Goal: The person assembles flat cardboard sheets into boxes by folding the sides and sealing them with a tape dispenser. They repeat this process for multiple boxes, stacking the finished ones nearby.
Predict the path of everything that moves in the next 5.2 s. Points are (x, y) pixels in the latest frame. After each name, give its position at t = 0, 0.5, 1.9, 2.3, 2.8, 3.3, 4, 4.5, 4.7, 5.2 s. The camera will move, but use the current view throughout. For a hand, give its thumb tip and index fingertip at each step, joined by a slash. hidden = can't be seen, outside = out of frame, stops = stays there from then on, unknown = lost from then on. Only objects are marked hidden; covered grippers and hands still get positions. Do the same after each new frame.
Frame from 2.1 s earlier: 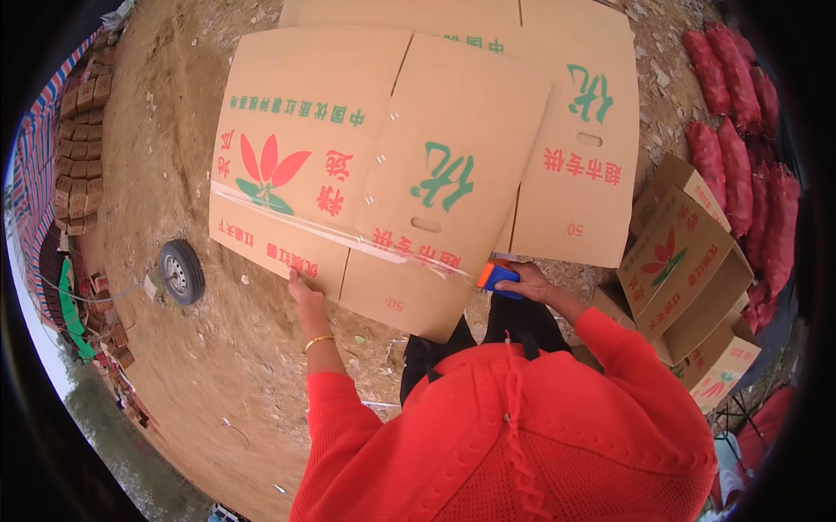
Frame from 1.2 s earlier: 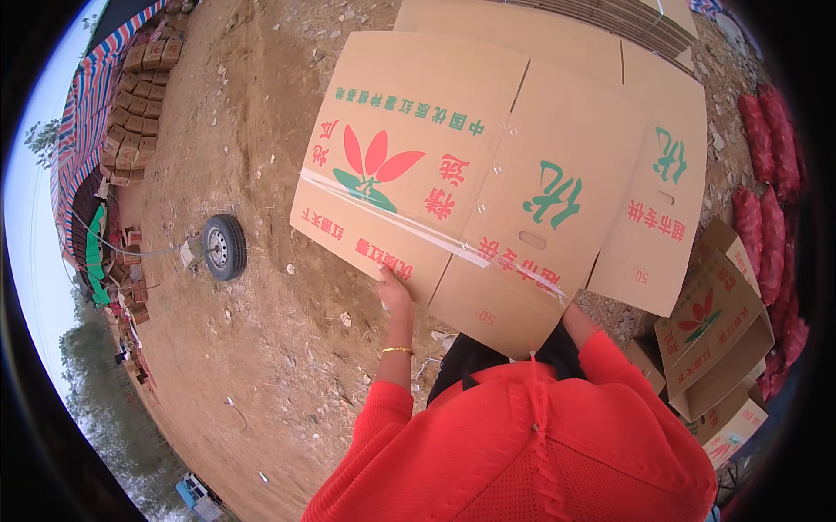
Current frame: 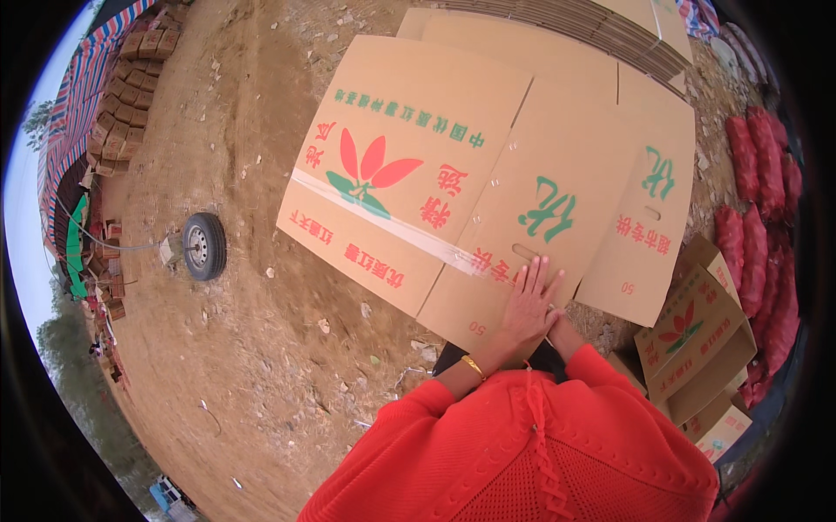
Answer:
printed cardboard box: (460, 189) (451, 187) (466, 199) (462, 187) (381, 140) (383, 136) (473, 167) (448, 209) (459, 231) (504, 359)
orange and blue tape dispenser: hidden hidden (543, 324) (540, 309) (564, 256) (624, 216) stops
left hand: (561, 306)/(557, 266) (507, 257)/(494, 219) (437, 309)/(400, 295) (437, 307)/(441, 300) (328, 305)/(338, 292) (338, 301)/(356, 283) (396, 298)/(404, 279) (442, 327)/(439, 323) (392, 329)/(365, 324) (362, 342)/(348, 326)
right hand: (531, 299)/(521, 300) (534, 300)/(525, 301) (534, 301)/(523, 301) (511, 297)/(501, 300) (559, 297)/(579, 270) (584, 228)/(609, 204) (552, 272)/(510, 222) (535, 241)/(530, 216) (532, 299)/(528, 267) (556, 379)/(548, 363)

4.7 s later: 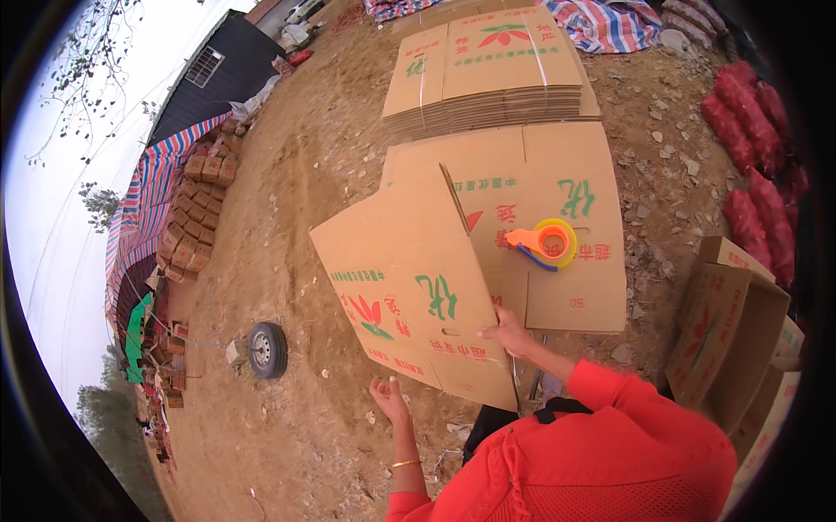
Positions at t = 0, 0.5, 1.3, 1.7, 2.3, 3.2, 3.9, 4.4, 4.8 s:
printed cardboard box: (411, 287) (468, 382) (500, 412) (522, 421) (527, 436) (452, 429) (497, 414) (480, 430) (477, 441)
left hand: (392, 376)/(376, 376) (362, 375)/(356, 369) (426, 409)/(418, 409) (467, 415)/(456, 413) (470, 428)/(461, 427) (530, 476)/(519, 472) (540, 478)/(528, 470) (523, 460)/(513, 455) (509, 465)/(502, 464)
right hand: (481, 330)/(475, 308) (507, 389)/(496, 375) (570, 411)/(568, 400) (596, 429)/(599, 422) (599, 435)/(603, 428) (470, 438)/(483, 406) (526, 395)/(525, 382) (515, 431)/(512, 421) (514, 441)/(511, 430)

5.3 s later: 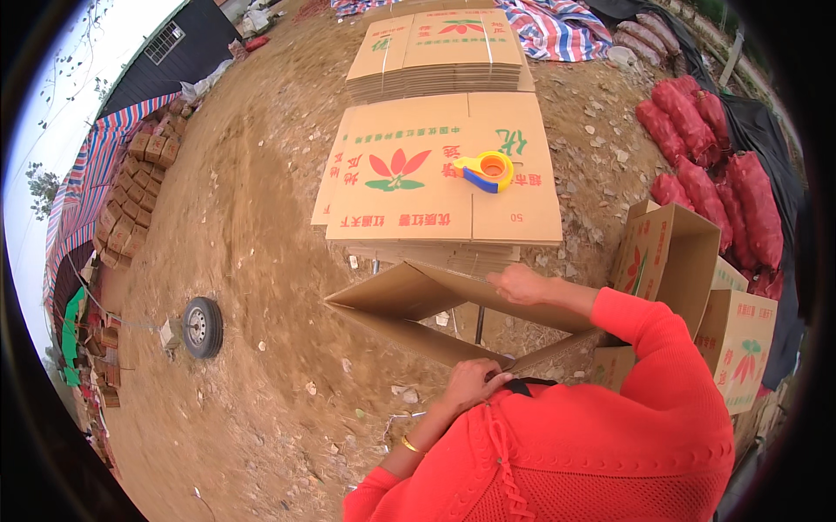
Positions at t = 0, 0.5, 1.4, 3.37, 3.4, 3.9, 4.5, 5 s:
printed cardboard box: (460, 316) (456, 329) (509, 324) (542, 316) (543, 317) (543, 312) (533, 297) (533, 296)
left hand: (503, 377)/(495, 372) (393, 341)/(365, 309) (420, 321)/(407, 329) (484, 332)/(480, 299) (487, 333)/(483, 299) (519, 342)/(500, 298) (503, 344)/(470, 299) (487, 336)/(467, 327)
right hand: (499, 293)/(497, 284) (500, 308)/(497, 299) (494, 270)/(493, 264) (583, 349)/(596, 319) (583, 349)/(595, 320) (583, 335)/(594, 307) (595, 297)/(599, 274) (596, 291)/(599, 271)

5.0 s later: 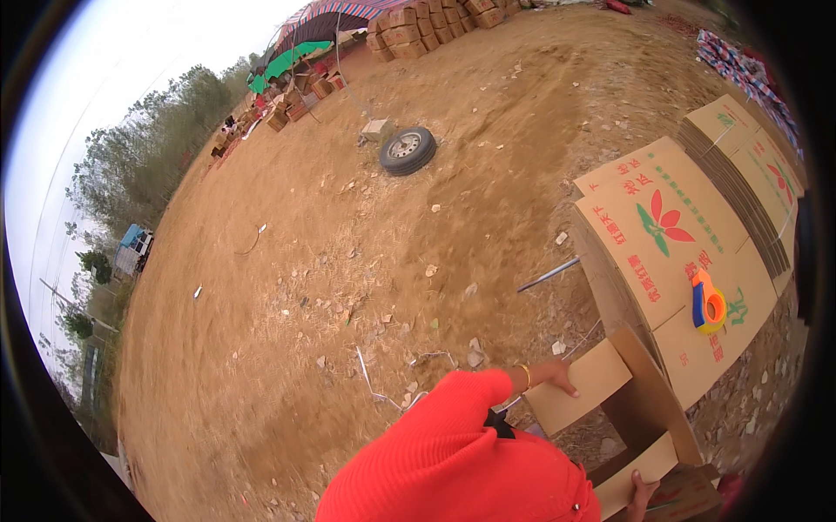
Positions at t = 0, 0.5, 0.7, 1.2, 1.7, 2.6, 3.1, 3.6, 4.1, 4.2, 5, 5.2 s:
printed cardboard box: (620, 418) (549, 396) (502, 381) (455, 358) (467, 373) (468, 374) (469, 373) (468, 364) stops
left hand: (574, 397)/(571, 375) (493, 370)/(483, 354) (447, 368)/(434, 356) (406, 355)/(395, 352) (427, 370)/(410, 362) (419, 393)/(425, 371) (392, 408)/(413, 388) (392, 384)/(411, 382) (407, 372)/(417, 355) (412, 367)/(411, 345) (420, 365)/(412, 356) (422, 367)/(414, 357)
right hand: (637, 474)/(655, 466) (601, 427)/(627, 419) (557, 395)/(591, 381) (505, 361)/(539, 339) (517, 374)/(547, 355) (518, 379)/(540, 364) (522, 375)/(545, 364) (518, 370)/(548, 362) (520, 373)/(546, 364) (524, 374)/(549, 365) (487, 329)/(486, 322) (486, 368)/(481, 356)

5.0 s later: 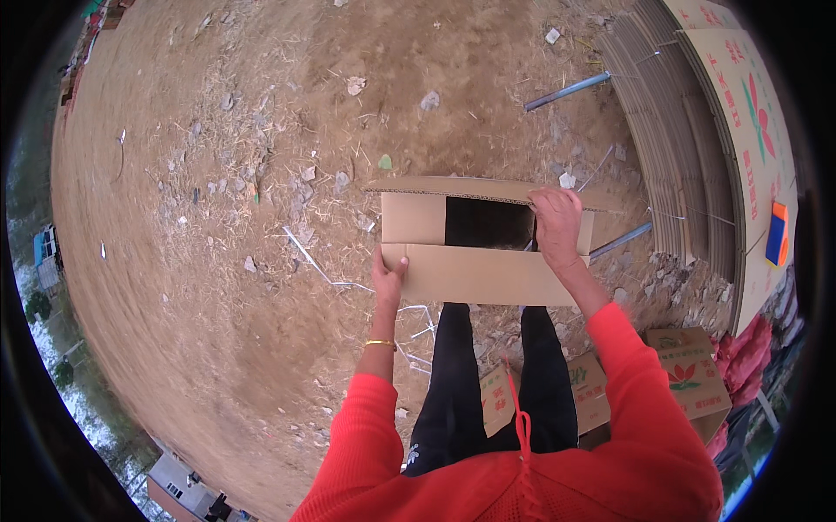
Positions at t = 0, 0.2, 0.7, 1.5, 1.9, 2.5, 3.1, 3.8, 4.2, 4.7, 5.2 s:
left hand: (405, 259)/(383, 243) (408, 260)/(386, 243) (408, 257)/(379, 240) (396, 225)/(374, 222) (391, 227)/(369, 224) (404, 235)/(372, 225) (460, 237)/(418, 219) (466, 228)/(424, 209) unknown
right hand: (533, 207)/(532, 194) (526, 262)/(517, 243) (511, 261)/(507, 231) (505, 257)/(504, 228) (529, 249)/(544, 218) (581, 229)/(595, 226) (606, 224)/(590, 219) unknown

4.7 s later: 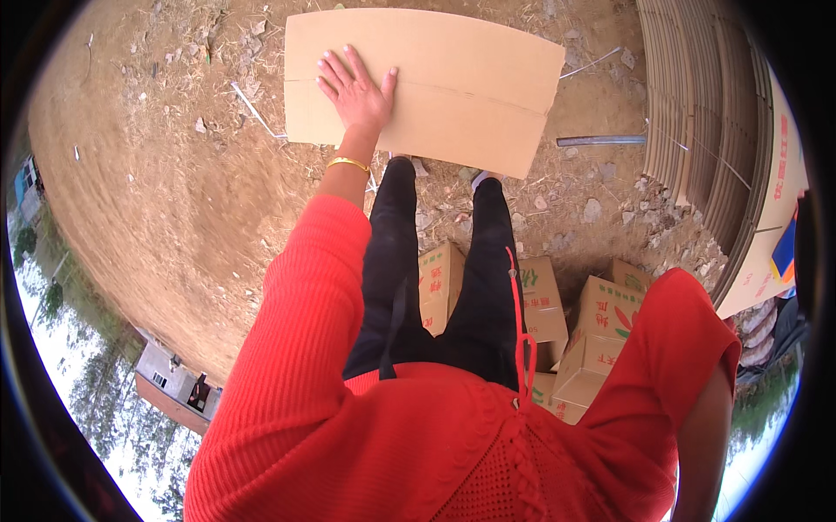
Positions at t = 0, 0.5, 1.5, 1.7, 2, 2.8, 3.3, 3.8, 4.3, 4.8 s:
orange and blue tape dispenser: (785, 251) (785, 251) (785, 251) (785, 251) (785, 251) (783, 236) (758, 208) (568, 100) (588, 109) (609, 102)
right hand: outside outside outside outside outside (778, 247)/(788, 263) (748, 220)/(754, 215) (551, 123)/(576, 107) (566, 132)/(588, 113) (601, 129)/(609, 121)

